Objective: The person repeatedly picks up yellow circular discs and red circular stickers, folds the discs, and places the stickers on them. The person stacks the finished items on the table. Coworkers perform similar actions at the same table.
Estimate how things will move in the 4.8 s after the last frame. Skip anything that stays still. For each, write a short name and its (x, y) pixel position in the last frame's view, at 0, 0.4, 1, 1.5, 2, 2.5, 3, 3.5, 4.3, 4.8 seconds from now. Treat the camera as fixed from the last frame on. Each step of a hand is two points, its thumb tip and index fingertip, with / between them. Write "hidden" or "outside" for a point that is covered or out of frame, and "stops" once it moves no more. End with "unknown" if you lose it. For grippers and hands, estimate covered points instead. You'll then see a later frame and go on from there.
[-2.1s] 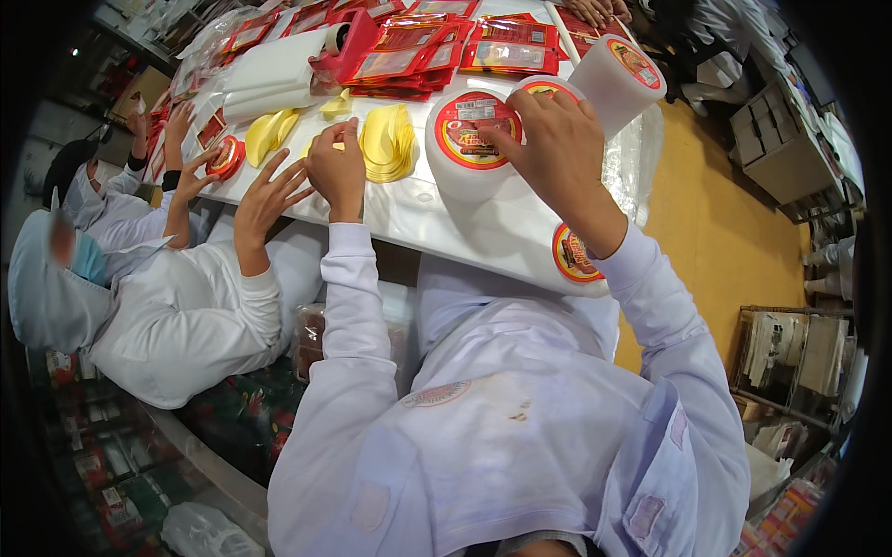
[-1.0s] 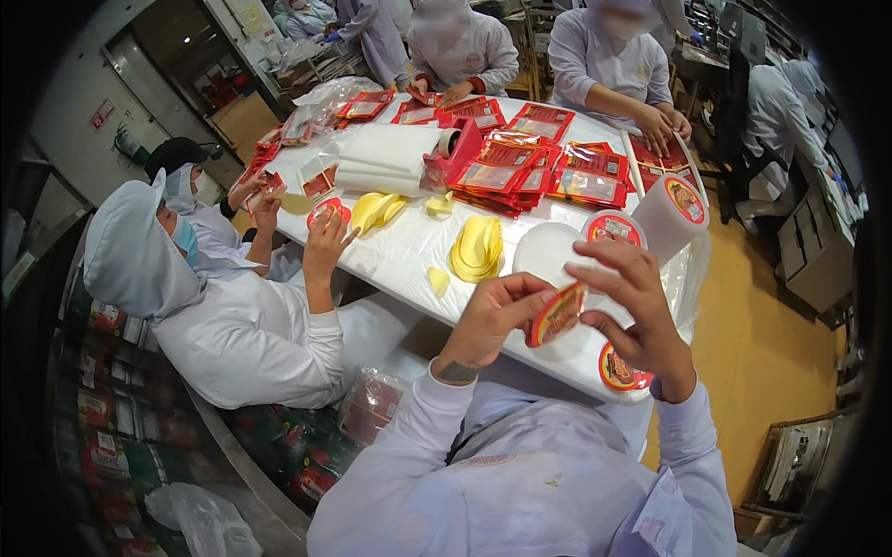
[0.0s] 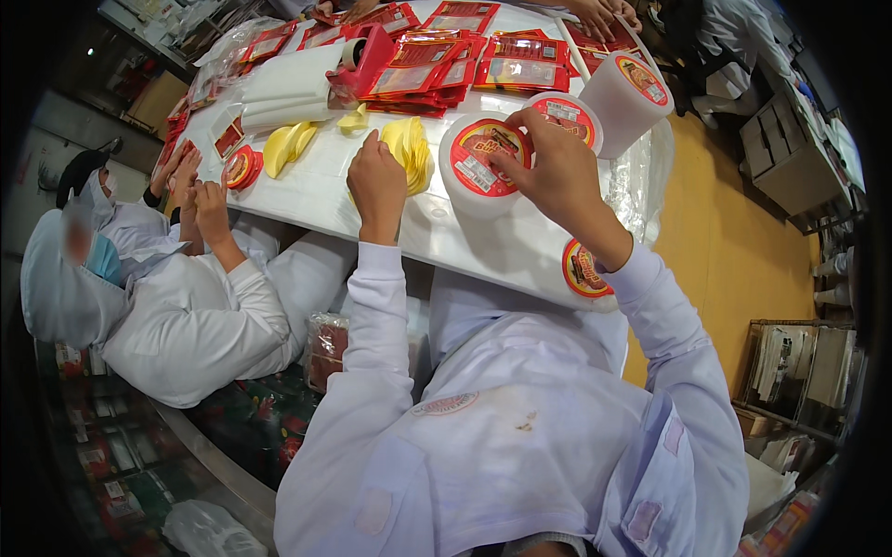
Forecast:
round red sticker: (489, 156) (486, 159) (561, 125) stops
round red sticker: (588, 269) (591, 284) (577, 231) (569, 244) (580, 253) (568, 259) (557, 259) (576, 256) (566, 278) (532, 301)
translucent plastic lid: (488, 156) (486, 159) (561, 125) stops
yellow backing disc: hidden hidden (559, 230) (522, 247) (482, 261) (474, 263) (477, 262) (527, 252) (541, 276) (524, 302)
left hand: (383, 140)/(377, 134) (585, 307)/(593, 289) (541, 230)/(534, 215) (504, 225)/(505, 207) (529, 260)/(511, 227) (528, 243)/(514, 238) (531, 240)/(519, 234) (565, 268)/(503, 129) (548, 246)/(558, 238) (514, 250)/(500, 241)
right hand: (490, 161)/(516, 127) (494, 216)/(497, 192) (561, 163)/(572, 151) (543, 240)/(555, 220) (536, 266)/(547, 236) (540, 269)/(544, 236) (548, 259)/(550, 235) (572, 249)/(554, 253) (554, 228)/(540, 260) (544, 257)/(510, 245)

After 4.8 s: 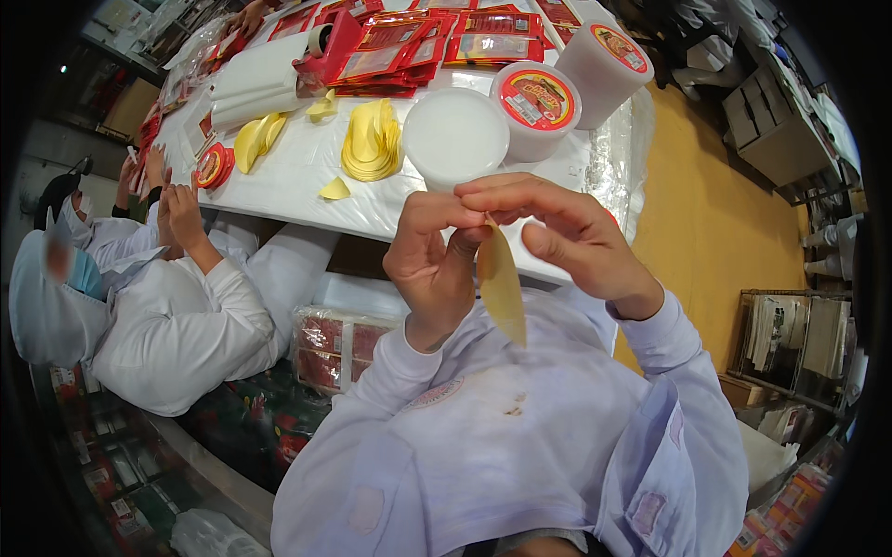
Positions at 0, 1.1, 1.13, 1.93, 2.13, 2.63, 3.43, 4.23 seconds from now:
round red sticker: (502, 281) (452, 131) (453, 133) (535, 101) (537, 96) (548, 94) stops
round red sticker: (577, 249) (577, 249) (577, 249) (517, 204) (501, 184) (477, 217) (490, 240) (500, 242)
translucent plastic lid: (456, 134) (453, 131) (454, 133) (536, 102) (537, 96) (550, 94) stops
yellow backing disc: (502, 281) (364, 135) stops
yellow backing disc: hidden hidden hidden (512, 203) (497, 184) (472, 220) (440, 246) (496, 242)
left hand: (488, 226)/(472, 217) (531, 275)/(518, 268) (548, 280)/(537, 270) (498, 200)/(496, 193) (473, 178)/(471, 172) (436, 189)/(457, 177) (495, 251)/(469, 213) (509, 223)/(511, 217)
right hand: (520, 232)/(483, 221) (460, 179)/(466, 146) (463, 182)/(467, 152) (538, 151)/(542, 123) (526, 152)/(525, 109) (498, 218)/(505, 194) (498, 244)/(507, 217) (525, 207)/(516, 224)

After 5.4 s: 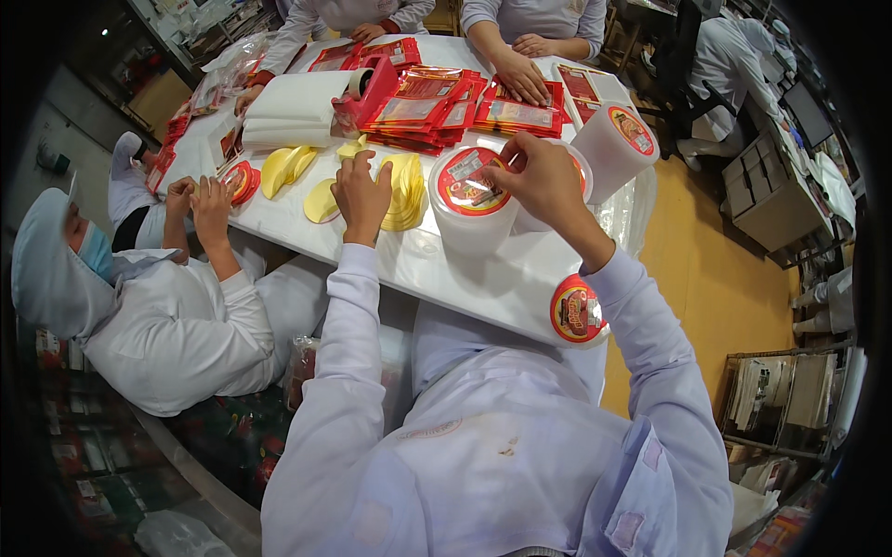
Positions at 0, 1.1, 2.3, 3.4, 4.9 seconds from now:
round red sticker: (474, 182) (558, 172) hidden hidden hidden
round red sticker: (322, 201) (324, 199) (488, 166) (555, 150) (550, 164)
round red sticker: (577, 309) (577, 309) (577, 309) (582, 307) (564, 294)
translucent plastic lid: (474, 182) (558, 172) hidden hidden hidden
translucent plastic lid: hidden (473, 192) (473, 192) (553, 150) (550, 164)
yellow backing disc: (322, 201) (324, 198) (397, 190) stops
left hand: (386, 164)/(376, 158) (325, 212)/(323, 201) (380, 171)/(376, 167) (563, 347)/(578, 328) (523, 293)/(509, 266)
right hand: (484, 175)/(510, 162) (561, 197)/(567, 186) (498, 154)/(511, 151) (557, 184)/(561, 175) (533, 290)/(547, 274)

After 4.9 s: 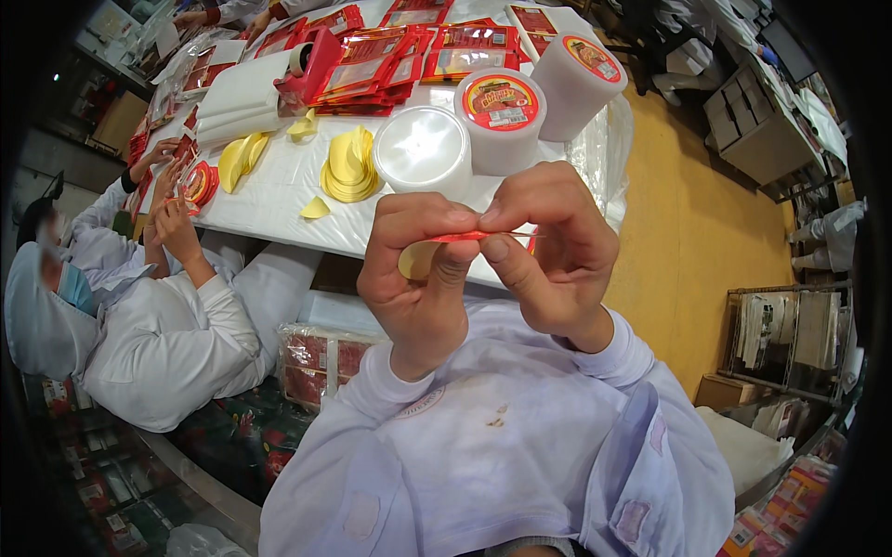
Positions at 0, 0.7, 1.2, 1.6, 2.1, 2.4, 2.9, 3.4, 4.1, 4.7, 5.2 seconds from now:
round red sticker: (460, 245) (462, 249) (418, 256) (422, 125) (418, 146) (432, 100) (500, 102) stops
round red sticker: hidden (549, 267) (549, 267) (549, 267) (549, 267) (554, 260) (550, 271) (446, 238) (463, 260) (435, 276) (443, 257)
translucent plastic lid: (421, 146) (421, 146) (421, 146) (421, 146) (417, 146) (432, 100) (500, 102) stops
yellow backing disc: (421, 259) (462, 248) (411, 250) (340, 150) (348, 162) stops
yellow backing disc: hidden hidden hidden hidden hidden hidden hidden (446, 241) (424, 277) (408, 286) (443, 258)
left hand: (467, 246)/(448, 218) (475, 233)/(479, 223) (395, 230)/(376, 210) (321, 150)/(315, 140) (467, 249)/(457, 244) (546, 294)/(554, 270) (535, 281)/(541, 266) (409, 206)/(429, 192) (467, 269)/(437, 236) (449, 277)/(432, 239) (486, 267)/(436, 183)
right hand: (479, 241)/(491, 221) (493, 217)/(482, 236) (439, 205)/(435, 179) (434, 108)/(457, 103) (422, 173)/(433, 140) (464, 147)/(464, 136) (512, 145)/(510, 127) (479, 218)/(478, 203) (471, 253)/(472, 234) (458, 269)/(467, 247) (484, 247)/(479, 258)

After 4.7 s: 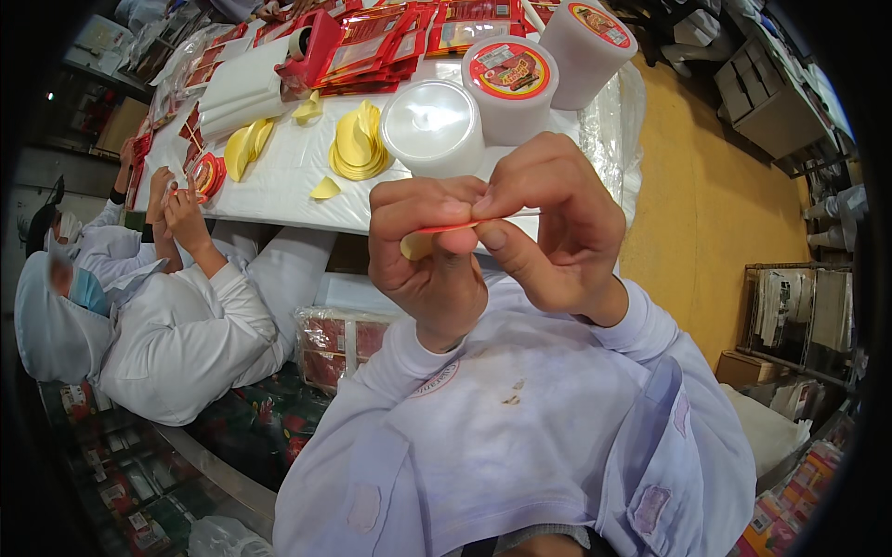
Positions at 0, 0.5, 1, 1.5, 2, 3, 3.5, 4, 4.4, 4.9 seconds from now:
round red sticker: (449, 234) (457, 216) (427, 180) (463, 207) (435, 32) (427, 101) (510, 68) stops
round red sticker: (563, 249) (563, 249) (563, 249) (563, 249) (563, 249) (577, 242) (533, 192) (450, 199) (456, 205) (437, 228)
translucent plastic lid: (431, 120) (431, 120) (431, 120) (431, 120) (431, 120) (427, 101) (510, 68) stops
yellow backing disc: (420, 245) (458, 216) (425, 180) (454, 208) (303, 125) (355, 138) stops
yellow backing disc: hidden hidden hidden hidden hidden hidden (532, 193) (457, 204) (420, 224) (420, 233)
left hand: (466, 242)/(445, 203) (504, 232)/(446, 144) (442, 197)/(432, 194) (458, 197)/(460, 187) (302, 142)/(303, 141) (566, 275)/(585, 250) (517, 202)/(515, 188) (419, 176)/(421, 152) (458, 225)/(430, 189) (463, 249)/(442, 199)
right hand: (474, 234)/(484, 209) (501, 209)/(497, 223) (480, 165)/(454, 171) (480, 173)/(461, 152) (464, 44)/(467, 35) (459, 138)/(464, 127) (515, 112)/(520, 94) (479, 184)/(482, 165) (477, 212)/(477, 182) (475, 226)/(472, 196)

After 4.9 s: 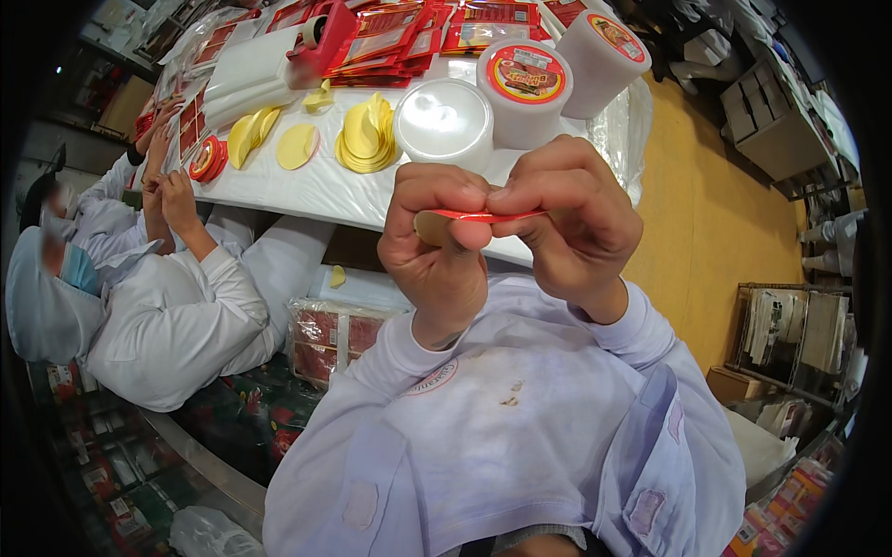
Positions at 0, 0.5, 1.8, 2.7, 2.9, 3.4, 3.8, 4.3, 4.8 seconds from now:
round red sticker: (471, 220) (446, 211) (496, 231) (435, 119) (431, 120) (526, 69) (517, 66) stops
round red sticker: (297, 146) (297, 146) (297, 146) (297, 146) (295, 142) (275, 140) (440, 229) (432, 100) (427, 122)
translucent plastic lid: (443, 120) (443, 120) (443, 120) (443, 120) (437, 119) (526, 70) (517, 66) stops
yellow backing disc: (432, 228) (429, 214) (507, 230) (361, 131) (361, 131) (361, 131) (361, 131) hidden hidden
yellow backing disc: (297, 146) (297, 146) (297, 146) (297, 146) (296, 142) (273, 139) (318, 132) (363, 127) (361, 129)
left hand: (478, 247)/(458, 196) (497, 214)/(467, 193) (454, 200)/(438, 185) (291, 138)/(292, 138) (310, 140)/(303, 144) (274, 144)/(279, 144) (424, 190)/(442, 182) (347, 116)/(342, 115) (434, 187)/(428, 182)
right hand: (488, 224)/(490, 194) (504, 217)/(503, 199) (489, 188)/(466, 185) (446, 116)/(467, 82) (450, 166)/(455, 146) (538, 113)/(539, 98) (465, 203)/(447, 171) (443, 93)/(466, 70) (435, 138)/(450, 85)

